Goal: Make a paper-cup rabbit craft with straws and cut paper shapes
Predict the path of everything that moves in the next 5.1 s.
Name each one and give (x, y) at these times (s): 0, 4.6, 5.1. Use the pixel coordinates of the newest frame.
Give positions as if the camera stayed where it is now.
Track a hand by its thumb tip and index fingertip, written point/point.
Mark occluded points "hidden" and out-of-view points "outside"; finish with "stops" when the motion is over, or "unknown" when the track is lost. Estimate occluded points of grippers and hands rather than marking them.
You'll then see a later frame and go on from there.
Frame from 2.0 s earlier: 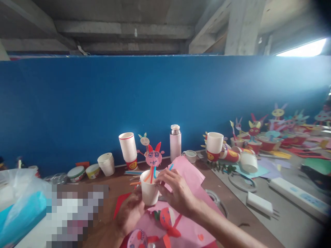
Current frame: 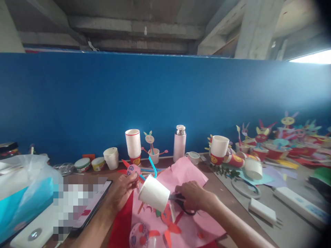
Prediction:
white paper cup with pink rabbit face and straws: (153, 192) (172, 198) (130, 189)
black-handled scissors: (178, 198) hidden (181, 180)
left hand: (137, 174)/(135, 177) (148, 180)/(148, 186) (125, 169)/(126, 170)

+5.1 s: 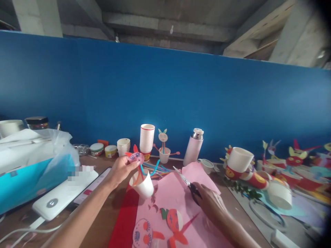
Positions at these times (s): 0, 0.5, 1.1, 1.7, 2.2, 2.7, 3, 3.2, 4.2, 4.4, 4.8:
white paper cup with pink rabbit face and straws: (142, 183) (134, 181) (136, 179) (136, 180) (137, 180) (135, 177) (136, 166) (134, 167) (139, 168) stops
black-handled scissors: (190, 186) (186, 188) (186, 191) (187, 190) (194, 195) stops
left hand: (141, 161)/(140, 162) (139, 161)/(141, 159) (140, 157)/(141, 158) (140, 158)/(140, 160) (139, 161)/(141, 159) (110, 146)/(114, 142) (112, 144)/(117, 140) (116, 145)/(121, 142) (133, 151)/(138, 149) (152, 162)/(154, 164) (175, 191)/(174, 203)
right hand: (197, 193)/(192, 187) (195, 195)/(191, 192) (194, 194)/(191, 188) (189, 192)/(186, 190) (169, 191)/(166, 186) (140, 181)/(142, 181) (142, 169)/(142, 169) (140, 170)/(141, 170) (157, 182)/(154, 182) (172, 210)/(171, 214) outside/(162, 243)

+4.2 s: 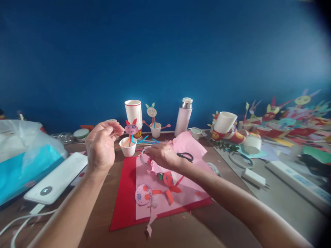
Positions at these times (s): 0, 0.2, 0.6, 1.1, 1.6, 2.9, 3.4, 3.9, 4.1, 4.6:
large pink paper sheet with ragged cut edge: (178, 150) (178, 150) (178, 150) (178, 150) (178, 150) (178, 150) (185, 155) (178, 165) stops
red paper rabbit-head cutout: (170, 181) (170, 181) (172, 183) (177, 185) (189, 189) stops
small clear tape roll: (155, 200) (155, 200) (155, 201) (178, 178) (183, 176) hidden hidden hidden hidden hidden
left hand: (112, 129)/(118, 126) (137, 137)/(140, 138) (164, 159)/(164, 169) (172, 184)/(175, 187) (155, 161)/(155, 157) (170, 175)/(172, 181) (166, 173)/(167, 178) (152, 175)/(142, 184) (159, 181)/(152, 186) (163, 166)/(159, 171)
right hand: (149, 155)/(146, 155) (165, 174)/(164, 177) (161, 207)/(158, 198) (183, 180)/(180, 175) (186, 178)/(184, 175) (180, 174)/(178, 177) (180, 172)/(177, 173) (175, 178)/(175, 179) (174, 189)/(172, 190) (175, 187)/(173, 189)

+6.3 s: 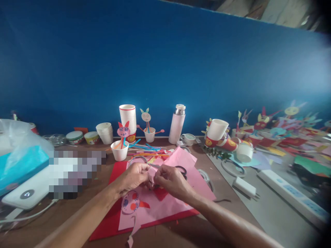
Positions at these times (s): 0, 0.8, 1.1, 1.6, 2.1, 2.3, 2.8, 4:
left hand: (156, 177)/(159, 177) (157, 180)/(158, 178) (151, 178)/(156, 173) (149, 175)/(151, 165) (148, 176)/(152, 164) (147, 176)/(149, 161) (151, 172)/(148, 173) (151, 175)/(148, 171)
right hand: (159, 178)/(157, 180) (158, 178)/(156, 182) (165, 176)/(163, 179) (179, 181)/(179, 183) (154, 180)/(155, 181) (153, 179)/(154, 180) (155, 179)/(156, 180) (185, 176)/(179, 173)

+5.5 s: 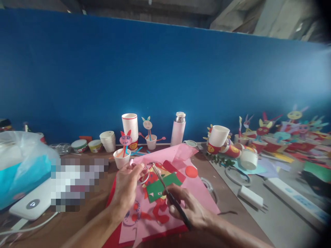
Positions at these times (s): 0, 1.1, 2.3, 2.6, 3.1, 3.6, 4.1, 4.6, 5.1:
black-handled scissors: (167, 192) (163, 188) (168, 189) (167, 188) (165, 189) (173, 181) (185, 171) (165, 171) (171, 166)
large pink paper sheet with ragged cut edge: (168, 156) (167, 163) (172, 167) (171, 166) (172, 168) (183, 166) stops
small pink paper piece: hidden hidden hidden hidden (150, 175) (148, 175) (154, 190) (155, 183) (159, 174)
left hand: (144, 164)/(142, 167) (152, 172)/(149, 177) (155, 176)/(154, 176) (155, 177)/(155, 179) (153, 183)/(157, 183) (152, 183)/(152, 185) (154, 200)/(158, 203) (158, 193)/(157, 198) (161, 176)/(161, 180)
right hand: (170, 209)/(167, 202) (165, 198)/(161, 197) (170, 201)/(169, 203) (169, 202)/(166, 198) (169, 205)/(173, 207) (174, 202)/(168, 186) (175, 194)/(174, 175) (159, 194)/(161, 177) (163, 178)/(167, 168)

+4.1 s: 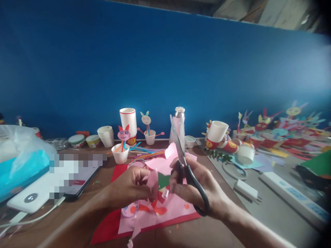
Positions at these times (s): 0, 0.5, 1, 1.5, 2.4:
black-handled scissors: (184, 165) (164, 166) (170, 160) (168, 162) (156, 177)
small pink paper piece: (153, 184) (153, 177) (158, 169) (158, 168) (145, 159)
left hand: (152, 194)/(157, 197) (156, 187)/(155, 192) (159, 171)/(159, 174) (159, 171)/(157, 175) (148, 163)/(147, 164)
right hand: (173, 188)/(173, 170) (157, 188)/(159, 172) (161, 172)/(166, 163) (160, 172)/(163, 162) (154, 187)/(153, 182)

